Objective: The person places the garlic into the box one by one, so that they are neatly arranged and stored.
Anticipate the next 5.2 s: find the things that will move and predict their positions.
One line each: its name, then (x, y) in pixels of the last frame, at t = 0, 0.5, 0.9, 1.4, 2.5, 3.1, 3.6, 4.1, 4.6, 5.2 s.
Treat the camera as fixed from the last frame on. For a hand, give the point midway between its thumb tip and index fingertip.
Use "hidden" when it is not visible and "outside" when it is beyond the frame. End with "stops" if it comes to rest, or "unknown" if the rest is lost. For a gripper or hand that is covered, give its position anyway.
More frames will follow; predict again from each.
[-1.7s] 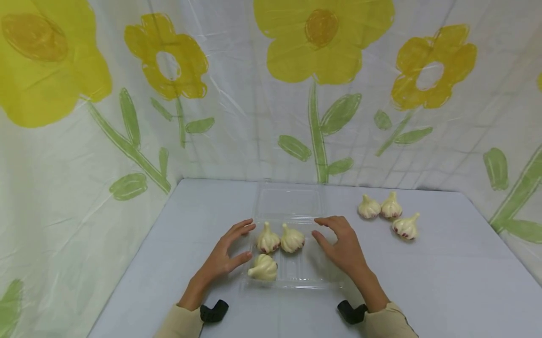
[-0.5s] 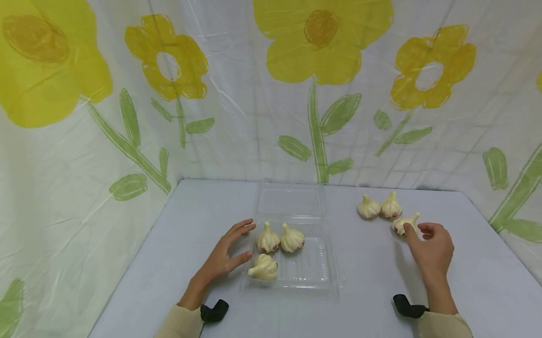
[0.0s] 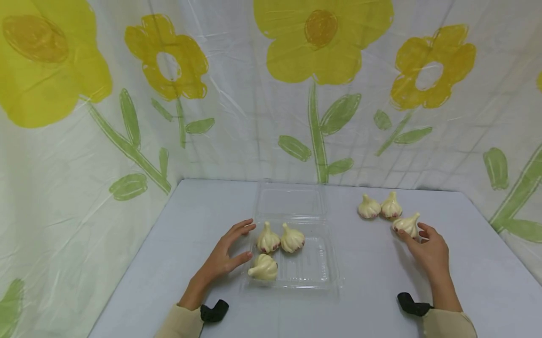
garlic bulb: (406, 226) (405, 227) (403, 226) (390, 221) (347, 220) (327, 229) (316, 236) (307, 243) (299, 251) (294, 260)
right hand: (408, 228) (406, 227) (404, 227) (390, 221) (348, 222) (328, 230) (316, 237) (306, 243) (298, 251) (292, 260)

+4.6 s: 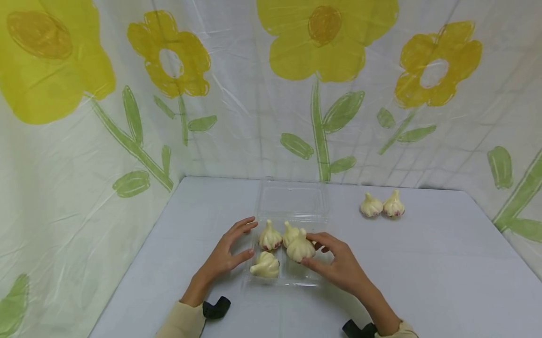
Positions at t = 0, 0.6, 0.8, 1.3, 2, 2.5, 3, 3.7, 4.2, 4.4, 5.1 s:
garlic bulb: (301, 249) (296, 257) (294, 260) stops
right hand: (300, 249) (294, 258) (293, 260) (290, 263) (292, 263) (292, 262) (294, 256) (311, 237) (332, 226) (341, 224) (370, 217)

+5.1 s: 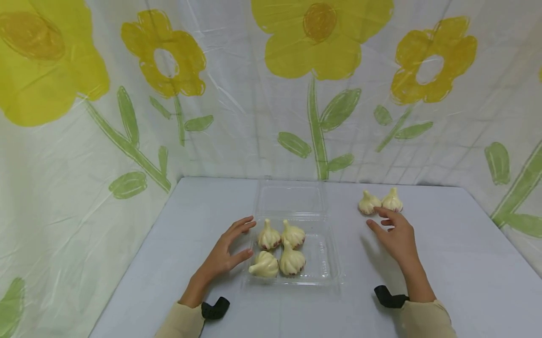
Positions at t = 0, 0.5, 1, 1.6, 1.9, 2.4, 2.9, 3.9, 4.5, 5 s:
garlic bulb: (368, 204) (368, 204) (368, 204) (368, 204) (367, 205) (366, 206) (365, 205) (351, 211) (345, 212) (339, 216)
right hand: (368, 215) (375, 212) (372, 203) (368, 203) (366, 205) (365, 205) (363, 204) (350, 210) (346, 212) (340, 217)

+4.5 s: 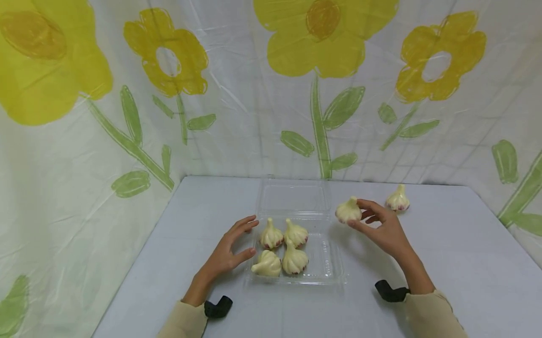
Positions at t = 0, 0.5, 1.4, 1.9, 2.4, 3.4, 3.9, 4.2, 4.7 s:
garlic bulb: (348, 212) (343, 216) (329, 223) (321, 233) (319, 239) (318, 242) stops
right hand: (349, 212) (343, 216) (330, 224) (321, 234) (317, 240) (317, 240) (318, 239) (319, 237) (339, 218)

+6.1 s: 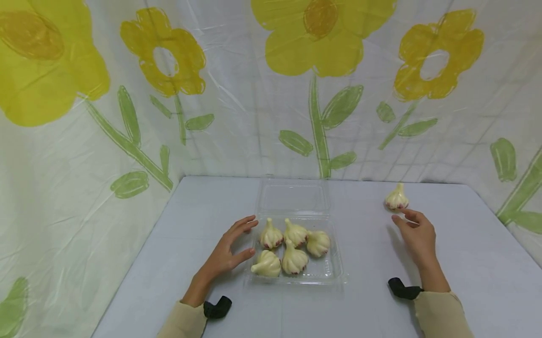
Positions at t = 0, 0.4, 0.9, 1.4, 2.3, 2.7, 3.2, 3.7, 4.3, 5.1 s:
garlic bulb: (396, 199) (396, 199) (396, 199) (396, 199) (396, 199) (393, 200) (379, 202) (371, 204) (359, 205) (342, 217)
right hand: (396, 214) (400, 213) (403, 207) (400, 199) (394, 198) (392, 200) (380, 203) (371, 206) (360, 209) (344, 222)

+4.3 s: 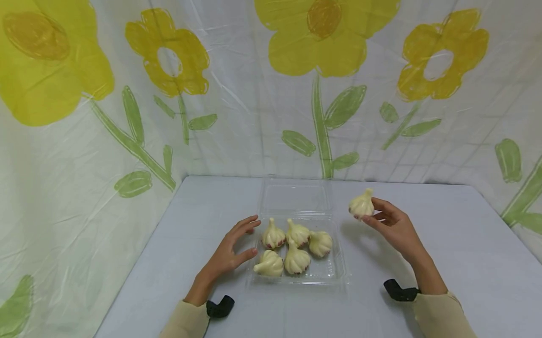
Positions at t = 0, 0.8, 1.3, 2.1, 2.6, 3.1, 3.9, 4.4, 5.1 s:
garlic bulb: (362, 206) (344, 217) (331, 239) (327, 259) (324, 262) stops
right hand: (363, 209) (347, 222) (334, 241) (328, 260) (324, 262) (321, 263) (328, 241) (339, 215) (330, 201)

